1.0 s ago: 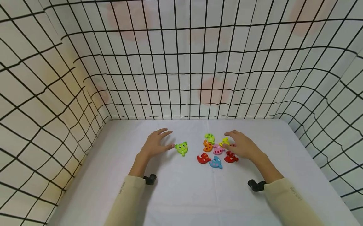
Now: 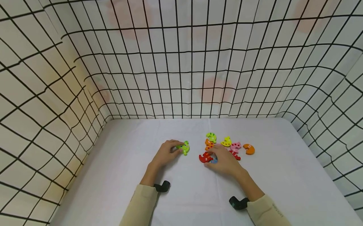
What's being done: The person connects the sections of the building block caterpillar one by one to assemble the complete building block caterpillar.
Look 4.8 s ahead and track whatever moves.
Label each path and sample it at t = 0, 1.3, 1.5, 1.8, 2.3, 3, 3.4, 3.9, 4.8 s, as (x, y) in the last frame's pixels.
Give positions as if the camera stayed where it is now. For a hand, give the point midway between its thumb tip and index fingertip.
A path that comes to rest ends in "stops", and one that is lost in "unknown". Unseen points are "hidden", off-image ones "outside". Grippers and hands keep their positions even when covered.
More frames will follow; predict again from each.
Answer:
red caterpillar body block: (205, 158) (192, 154) (192, 154) (191, 154) (192, 156) (189, 154) stops
orange dotted caterpillar body block: (209, 144) (209, 144) (209, 144) (209, 144) (209, 144) (210, 145) (208, 148) (207, 149) (200, 153)
right hand: (208, 157) (193, 154) (193, 154) (193, 155) (201, 152) (211, 147) (210, 150) (209, 150) (201, 153)

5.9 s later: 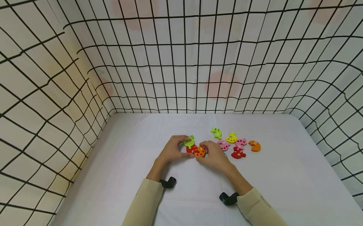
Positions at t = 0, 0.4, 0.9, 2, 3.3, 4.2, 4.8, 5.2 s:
pink dotted caterpillar body block: (223, 145) (223, 145) (223, 145) (224, 145) (215, 146) (202, 148) stops
right hand: (200, 152) (200, 152) (202, 151) (223, 145) (214, 146) (201, 148) (201, 150) (205, 148)

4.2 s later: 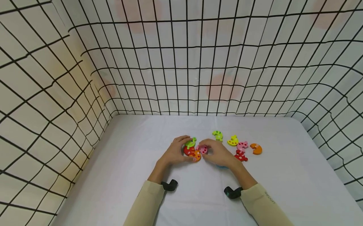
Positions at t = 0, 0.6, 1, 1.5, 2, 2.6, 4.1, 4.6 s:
lime green caterpillar body block: (218, 135) (218, 135) (218, 135) (218, 135) (218, 136) (217, 136) (206, 144) (206, 144)
right hand: (202, 151) (202, 152) (206, 150) (218, 140) (219, 136) (219, 137) (207, 144) (208, 145)

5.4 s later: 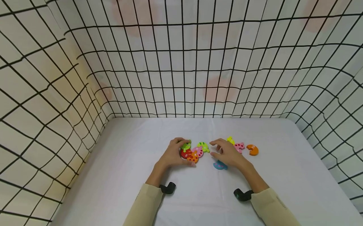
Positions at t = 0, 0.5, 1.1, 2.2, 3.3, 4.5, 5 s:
blue caterpillar body block: (220, 165) (220, 165) (220, 164) (214, 151) (210, 152) (207, 149) (207, 149)
right hand: (213, 149) (219, 157) (221, 163) (214, 151) (210, 152) (231, 142) (230, 142)

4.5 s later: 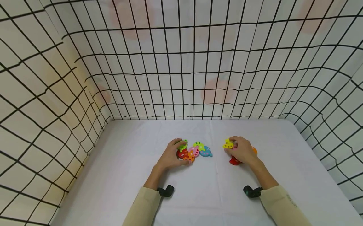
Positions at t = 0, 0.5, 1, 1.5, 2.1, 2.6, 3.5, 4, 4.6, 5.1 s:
yellow dotted caterpillar body block: (228, 144) (228, 144) (226, 145) (218, 152) (213, 154) (212, 155) stops
right hand: (229, 144) (229, 143) (227, 144) (218, 151) (213, 153) (212, 154) (233, 155) (234, 160) (231, 161) (230, 161)

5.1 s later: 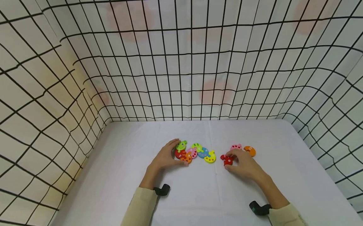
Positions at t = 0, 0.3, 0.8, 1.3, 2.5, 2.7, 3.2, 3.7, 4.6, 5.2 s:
red caterpillar body block: (227, 160) (226, 154) (218, 149) (215, 150) stops
pink dotted caterpillar body block: (236, 148) (236, 148) (236, 148) (236, 148) (236, 148) (236, 148) (236, 150) (231, 152) (228, 151) (223, 145)
right hand: (228, 161) (227, 156) (220, 151) (217, 152) (227, 151) (231, 150) (238, 150) (233, 152) (231, 152) (226, 146)

